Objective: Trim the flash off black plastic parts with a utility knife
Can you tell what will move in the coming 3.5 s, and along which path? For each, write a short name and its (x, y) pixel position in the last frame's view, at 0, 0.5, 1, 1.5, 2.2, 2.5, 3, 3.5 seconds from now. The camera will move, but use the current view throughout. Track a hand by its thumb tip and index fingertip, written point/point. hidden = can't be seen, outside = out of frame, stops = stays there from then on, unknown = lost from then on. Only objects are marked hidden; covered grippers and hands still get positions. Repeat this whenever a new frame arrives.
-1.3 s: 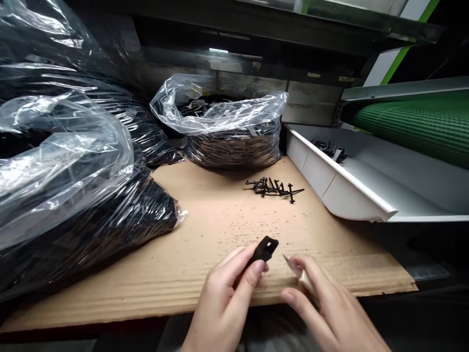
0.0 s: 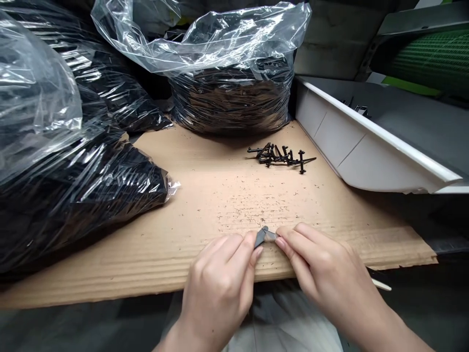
utility knife: (274, 237) (316, 241) (339, 264) (287, 255) (279, 247) (279, 246) (301, 241) (278, 270)
flat tapered black plastic part: (260, 238) (265, 251) (279, 243) (263, 243) (265, 244) (266, 245) (263, 256) (257, 265)
left hand: (256, 250)/(262, 239) (262, 260)/(272, 248) (266, 241)/(264, 232) (270, 248)/(276, 248) (272, 252)/(280, 258) (271, 251)/(278, 253) (263, 250)/(273, 265) (250, 251)/(260, 274)
right hand: (282, 240)/(275, 246) (291, 243)/(280, 238) (296, 254)/(296, 265) (304, 265)/(285, 252) (291, 256)/(280, 255) (292, 256)/(279, 255) (310, 248)/(295, 249) (291, 280)/(280, 294)

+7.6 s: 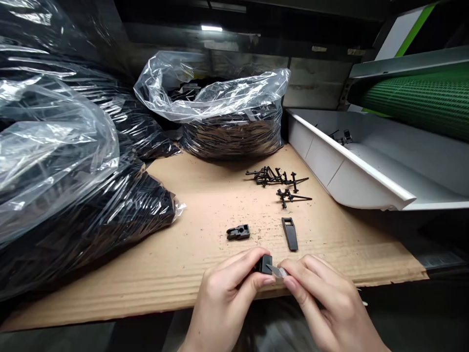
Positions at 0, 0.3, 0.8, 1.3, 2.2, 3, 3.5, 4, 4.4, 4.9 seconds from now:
utility knife: (279, 272) (296, 260) (278, 265) (277, 267) (284, 263) (279, 262) (279, 266) (279, 278) (294, 267) (285, 270)
black plastic clip block: (264, 264) (261, 265) (263, 268) (263, 269) (257, 262) (258, 264) (259, 266) (261, 274) (262, 274) (267, 277)
left hand: (264, 273)/(272, 258) (261, 273)/(269, 256) (257, 275)/(271, 259) (257, 275)/(269, 257) (261, 271)/(269, 249) (262, 271)/(277, 259) (260, 273)/(274, 263) (260, 275)/(277, 272) (252, 275)/(271, 264) (250, 280)/(273, 268)
right hand: (291, 279)/(275, 278) (304, 270)/(289, 259) (281, 266)/(278, 288) (280, 271)/(279, 298) (295, 277)/(281, 267) (290, 275)/(277, 264) (288, 276)/(274, 271) (282, 280)/(283, 307) (295, 273)/(288, 286) (287, 277)/(300, 313)

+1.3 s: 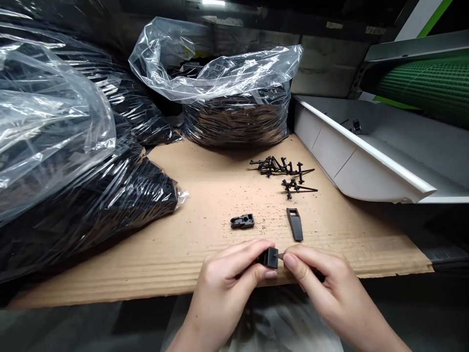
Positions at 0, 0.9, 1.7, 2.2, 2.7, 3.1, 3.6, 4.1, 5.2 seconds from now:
utility knife: (283, 256) (291, 252) (285, 252) (286, 255) (285, 267) (301, 256) (292, 259) (289, 266) (283, 262)
black plastic clip block: (269, 257) (263, 250) (264, 252) (265, 255) (267, 262) (268, 263) (273, 265) (273, 271) (264, 249)
left hand: (262, 263)/(275, 246) (266, 259)/(276, 238) (269, 259)/(286, 248) (266, 262)/(281, 252) (266, 264)/(284, 261) (257, 263)/(277, 253) (254, 268)/(280, 257) (259, 270)/(281, 262) (269, 260)/(270, 237)
right hand: (286, 260)/(284, 286) (301, 267)/(287, 256) (296, 264)/(284, 253) (294, 265)/(280, 260) (288, 269)/(288, 295) (302, 263)/(295, 274) (294, 266)/(307, 301) (290, 269)/(304, 302) (289, 278)/(276, 258)

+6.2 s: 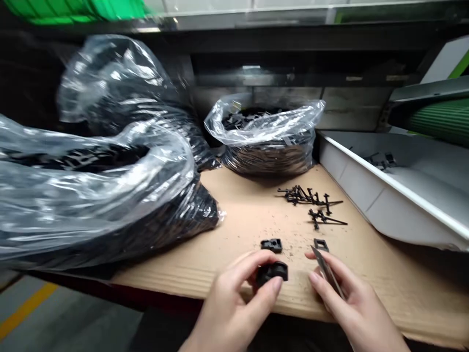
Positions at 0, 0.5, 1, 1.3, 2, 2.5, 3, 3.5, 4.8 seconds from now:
utility knife: (328, 272) (330, 280) (315, 288) (311, 289) (313, 282) (308, 316) (322, 283) (308, 274) (310, 281)
black plastic clip block: (271, 245) (271, 245) (291, 273) (294, 276) (294, 280) (296, 275) (289, 259) (290, 271) (296, 282)
right hand: (310, 270)/(304, 256) (321, 288)/(307, 257) (327, 300)/(306, 286) (321, 300)/(301, 295) (320, 284)/(320, 316) (310, 306)/(312, 337) (329, 295)/(316, 287) (318, 287)/(306, 276) (312, 284)/(334, 322)

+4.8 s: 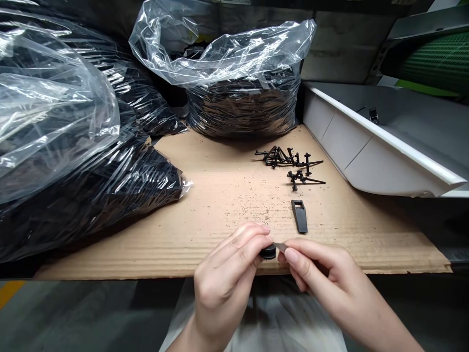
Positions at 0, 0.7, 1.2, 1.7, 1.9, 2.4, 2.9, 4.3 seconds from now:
utility knife: (283, 248) (300, 248) (299, 220) (298, 201) (314, 224) (282, 246) (284, 247) (319, 261)
flat tapered black plastic part: (300, 216) (300, 216) (300, 216) (300, 207) (278, 252) (270, 242) stops
right hand: (285, 251)/(304, 285) (276, 245)/(267, 244) unknown

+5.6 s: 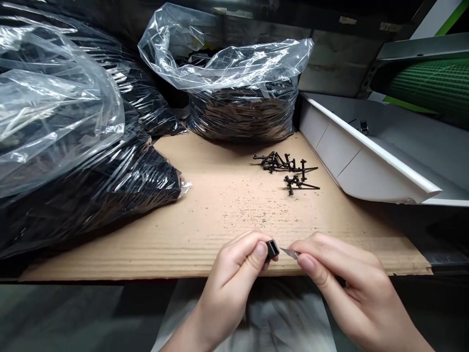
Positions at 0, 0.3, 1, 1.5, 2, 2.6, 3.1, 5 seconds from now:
utility knife: (292, 254) (281, 259) (280, 263) (280, 266) (319, 257) (307, 251) (284, 243) outside
flat tapered black plastic part: (270, 250) (269, 257) (267, 264) (264, 264) (264, 256) (267, 254) (266, 255) hidden
left hand: (267, 241)/(277, 266) (265, 247)/(279, 269) (266, 253)/(272, 286) (262, 251)/(273, 282) (269, 259)/(279, 267) (270, 255)/(286, 256) (268, 256)/(284, 255) (271, 304)/(269, 301)
right hand: (303, 261)/(291, 273) (294, 265)/(278, 277) (289, 266)/(277, 279) (287, 275)/(268, 281) (301, 262)/(287, 248) (305, 261)/(288, 250) (292, 258)/(278, 264) (313, 338)/(300, 341)

